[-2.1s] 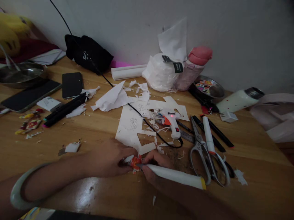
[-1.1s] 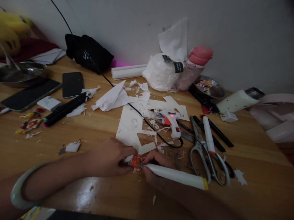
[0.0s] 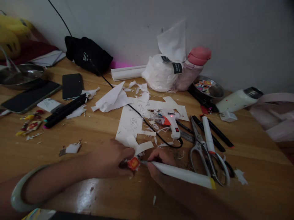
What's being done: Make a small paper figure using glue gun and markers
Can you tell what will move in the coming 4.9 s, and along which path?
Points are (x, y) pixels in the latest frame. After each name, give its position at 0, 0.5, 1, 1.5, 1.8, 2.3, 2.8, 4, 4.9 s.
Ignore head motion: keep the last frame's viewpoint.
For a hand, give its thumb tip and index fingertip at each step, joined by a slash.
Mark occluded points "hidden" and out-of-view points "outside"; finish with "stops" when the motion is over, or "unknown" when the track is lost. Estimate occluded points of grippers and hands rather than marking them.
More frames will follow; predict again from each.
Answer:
white marker with yellow ends: (182, 174) (180, 175) (174, 177) (172, 174) (173, 174) (175, 174) (175, 172) (161, 168) (131, 131)
small orange paper figure: (134, 164) (134, 165) (135, 165) (135, 164) (135, 164) (135, 165) (135, 165) (134, 170) (134, 166)
left hand: (133, 172)/(128, 164) (129, 167)/(135, 167) (132, 168)/(131, 161) (131, 168)/(131, 161) (131, 168)/(132, 160) (130, 167)/(132, 161) (132, 167)/(134, 165) (132, 172)/(139, 143) (122, 132)/(113, 146)
right hand: (148, 166)/(150, 166) (147, 166)/(148, 165) (143, 168)/(143, 166) (143, 170)/(142, 167) (142, 170)/(143, 168) (144, 166)/(146, 166) (144, 167)/(146, 166) (152, 167)/(140, 160) (141, 169)/(138, 162)

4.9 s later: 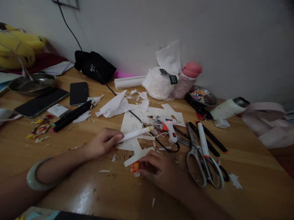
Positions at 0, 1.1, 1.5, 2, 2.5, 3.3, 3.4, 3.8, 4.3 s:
white marker with yellow ends: (133, 134) (126, 130) stops
small orange paper figure: (136, 167) (139, 164) (136, 154) (138, 163) (140, 159) (135, 159) (134, 157) (136, 158) (137, 165)
left hand: (125, 136)/(117, 149) (134, 164)/(136, 169) (130, 151)/(133, 152) (115, 154)/(137, 152) (121, 141)/(134, 136) (137, 156)/(135, 154) (136, 153)/(134, 151) (136, 154)/(135, 152) (137, 160)/(137, 159)
right hand: (141, 171)/(139, 165) (144, 162)/(143, 165) (167, 145)/(164, 152) (142, 165)/(139, 163) (144, 161)/(143, 161) (166, 144)/(165, 148) (167, 145)/(166, 144) (147, 151)/(145, 153) (144, 155)/(145, 158)

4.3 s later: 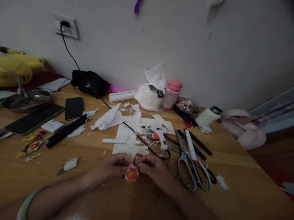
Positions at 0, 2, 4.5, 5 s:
small orange paper figure: (132, 174) (127, 157) (137, 170) (137, 168)
left hand: (132, 169)/(132, 168) (125, 154)/(126, 153) (138, 170)/(142, 170) (140, 166)/(143, 169)
right hand: (138, 163)/(140, 167) (195, 135)/(200, 137) unknown

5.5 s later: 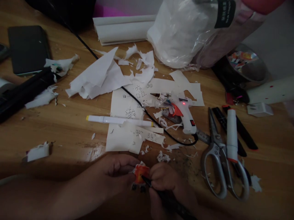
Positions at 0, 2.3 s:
right hand: (158, 186)/(155, 193) (150, 187)/(155, 195)

